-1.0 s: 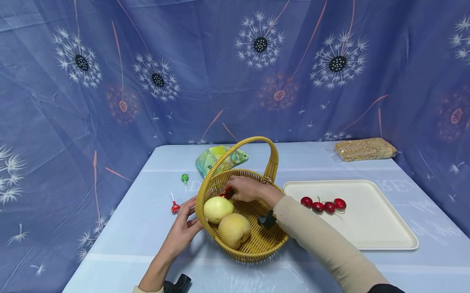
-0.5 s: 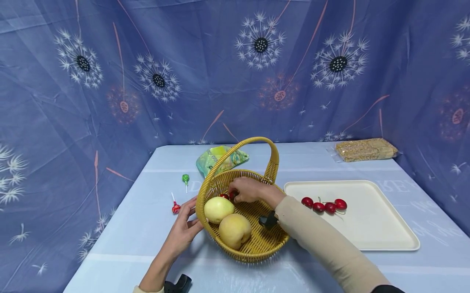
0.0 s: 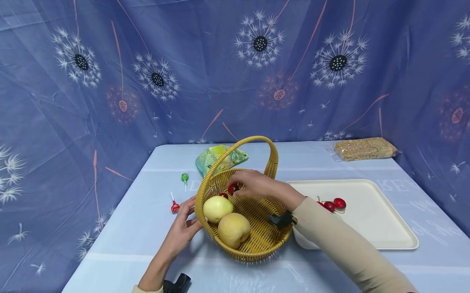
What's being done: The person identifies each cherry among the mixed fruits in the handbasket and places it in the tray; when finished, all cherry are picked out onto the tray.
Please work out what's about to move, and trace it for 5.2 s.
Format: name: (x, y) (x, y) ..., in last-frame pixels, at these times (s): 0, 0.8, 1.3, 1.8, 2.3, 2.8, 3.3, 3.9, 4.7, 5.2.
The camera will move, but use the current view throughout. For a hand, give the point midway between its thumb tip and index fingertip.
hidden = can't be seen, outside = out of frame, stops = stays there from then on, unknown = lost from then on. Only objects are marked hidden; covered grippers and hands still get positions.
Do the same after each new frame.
dark red cherry: (233, 189) (279, 193) (323, 198) (318, 213) (311, 213) (311, 214) hidden hidden hidden hidden
right hand: (231, 194) (278, 198) (324, 203) (319, 217) (312, 216) (312, 218) (305, 208) (266, 196) (230, 189) (226, 193)

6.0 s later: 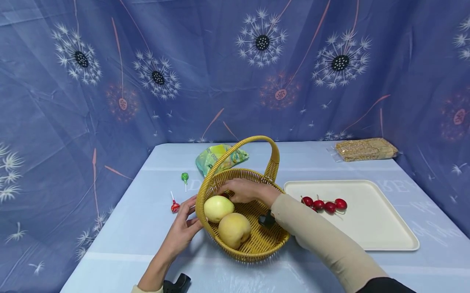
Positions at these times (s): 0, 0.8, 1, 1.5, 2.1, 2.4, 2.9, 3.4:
red cherry: hidden (230, 190) (231, 186) (239, 182) (275, 184) (301, 192) (323, 211) (327, 216)
right hand: (223, 199) (228, 194) (230, 191) (238, 184) (275, 187) (303, 194) (324, 214) (329, 220)

